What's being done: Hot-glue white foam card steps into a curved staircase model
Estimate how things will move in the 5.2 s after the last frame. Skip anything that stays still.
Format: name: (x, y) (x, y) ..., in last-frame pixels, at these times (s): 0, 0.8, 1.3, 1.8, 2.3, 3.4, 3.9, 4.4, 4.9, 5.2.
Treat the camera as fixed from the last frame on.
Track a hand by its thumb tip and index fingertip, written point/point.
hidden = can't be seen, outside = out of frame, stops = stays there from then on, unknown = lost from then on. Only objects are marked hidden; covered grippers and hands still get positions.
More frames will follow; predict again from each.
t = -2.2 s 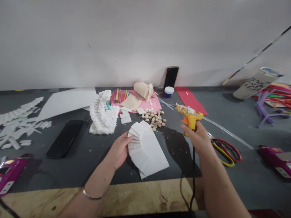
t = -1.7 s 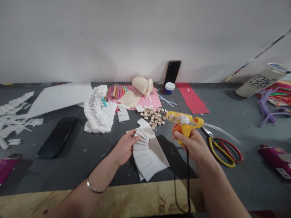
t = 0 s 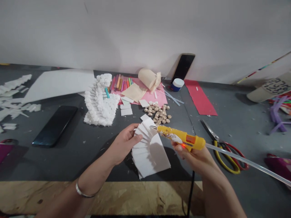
yellow hot glue gun: (184, 140) (184, 139) (185, 140) (186, 139) (186, 139) (194, 133) (190, 125) stops
curved white foam staircase: (141, 148) (142, 147) (139, 144) (140, 146) (141, 147) (138, 142) (135, 138) (137, 142) (139, 145) (143, 148)
small white foam square: (145, 117) (145, 117) (145, 117) (145, 117) (145, 117) (145, 117) (145, 117) (153, 116) (164, 115) (158, 122)
left hand: (145, 134)/(146, 127) (145, 133)/(145, 127) (141, 131)/(141, 125) (143, 133)/(143, 127) (144, 135)/(145, 129) (139, 128)/(138, 122) (137, 126)/(139, 124) (138, 131)/(138, 126) (140, 132)/(140, 128) (145, 135)/(145, 130)
right hand: (173, 145)/(170, 143) (172, 143)/(170, 142) (173, 144)/(172, 143) (174, 143)/(174, 144) (173, 144)/(173, 145) (182, 136)/(181, 144) (189, 132)/(190, 139) (151, 121)/(151, 122) (169, 115)/(169, 117) (162, 122)/(165, 128)

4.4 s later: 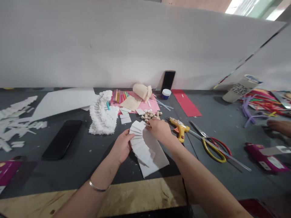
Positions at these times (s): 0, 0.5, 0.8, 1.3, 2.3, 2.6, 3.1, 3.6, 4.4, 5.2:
curved white foam staircase: (139, 144) (140, 146) (144, 148) stops
small white foam square: (151, 121) (158, 119) (153, 124) (152, 127) stops
left hand: (139, 134)/(138, 130) (140, 134)/(140, 132) (145, 136)/(144, 133) stops
right hand: (149, 126)/(149, 127) (162, 118)/(162, 120) (157, 124)/(160, 129) (155, 126)/(163, 132) stops

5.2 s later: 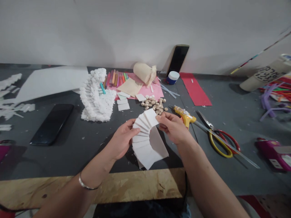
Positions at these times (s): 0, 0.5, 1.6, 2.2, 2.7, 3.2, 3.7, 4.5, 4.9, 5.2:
curved white foam staircase: (141, 140) (141, 140) (141, 140) (141, 140) (139, 137) (138, 135) (138, 134) (137, 136) stops
small white foam square: (151, 117) (152, 117) (152, 118) (152, 117) (147, 113) (146, 114) (146, 114) (147, 114) (149, 116) (151, 116)
left hand: (143, 128)/(143, 123) (143, 128)/(143, 123) (143, 128)/(144, 123) (144, 128)/(144, 123) (139, 124)/(137, 122) (139, 124)/(137, 121) (139, 123)/(137, 120) (140, 123)/(139, 122) stops
right hand: (156, 116)/(165, 123) (156, 116)/(165, 123) (156, 116)/(165, 123) (156, 116)/(165, 123) (159, 124)/(160, 129) (154, 150)/(155, 148) (154, 149)/(155, 149) (155, 150)/(156, 150) (155, 153)/(156, 154) (156, 153)/(158, 155)

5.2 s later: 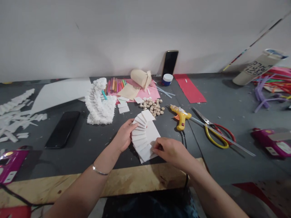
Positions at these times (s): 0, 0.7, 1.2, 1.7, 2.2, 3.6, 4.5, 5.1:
small white foam square: (148, 116) (155, 117) (153, 117) (152, 118) (154, 117) (153, 119) (152, 118) (152, 117)
left hand: (140, 123)/(139, 122) (143, 117)/(144, 118) (141, 117)/(141, 118) (127, 123)/(126, 119) (137, 157)/(135, 156) (140, 162)/(138, 166) (139, 159)/(138, 164) (141, 159)/(139, 164)

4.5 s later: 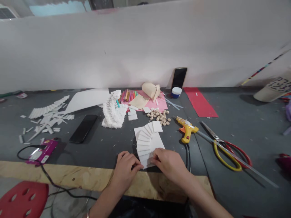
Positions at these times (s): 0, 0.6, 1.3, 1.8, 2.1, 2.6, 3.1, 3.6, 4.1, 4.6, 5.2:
small white foam square: (157, 127) (158, 126) (156, 127) (157, 127) (157, 126) (159, 125) (165, 126) (165, 125) (163, 125) (161, 128) (160, 127)

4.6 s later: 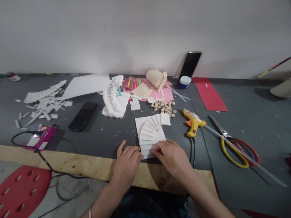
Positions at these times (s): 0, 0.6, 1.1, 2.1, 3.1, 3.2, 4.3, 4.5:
yellow hot glue gun: (194, 122) (194, 122) (194, 122) (194, 122) (194, 122) (194, 122) (193, 119) (199, 115)
curved white foam staircase: (148, 133) (146, 133) (147, 133) (160, 129) (143, 133) (143, 131) (145, 122) (145, 123)
small white foam square: (165, 119) (164, 118) (164, 118) (146, 129) (180, 141) (179, 143) (172, 137) (172, 137)
left hand: (141, 153)/(141, 158) (141, 153)/(141, 156) (139, 139)/(138, 138) (153, 127)/(153, 126) (152, 120)/(151, 121) (150, 117)/(149, 119) (145, 115)/(148, 113) (145, 116)/(148, 115)
right hand: (155, 149)/(158, 155) (155, 148)/(158, 153) (155, 149)/(157, 153) (172, 120)/(168, 116) (168, 130)/(168, 128) (165, 131)/(165, 130) (190, 125)/(195, 127) (196, 124)/(201, 121)

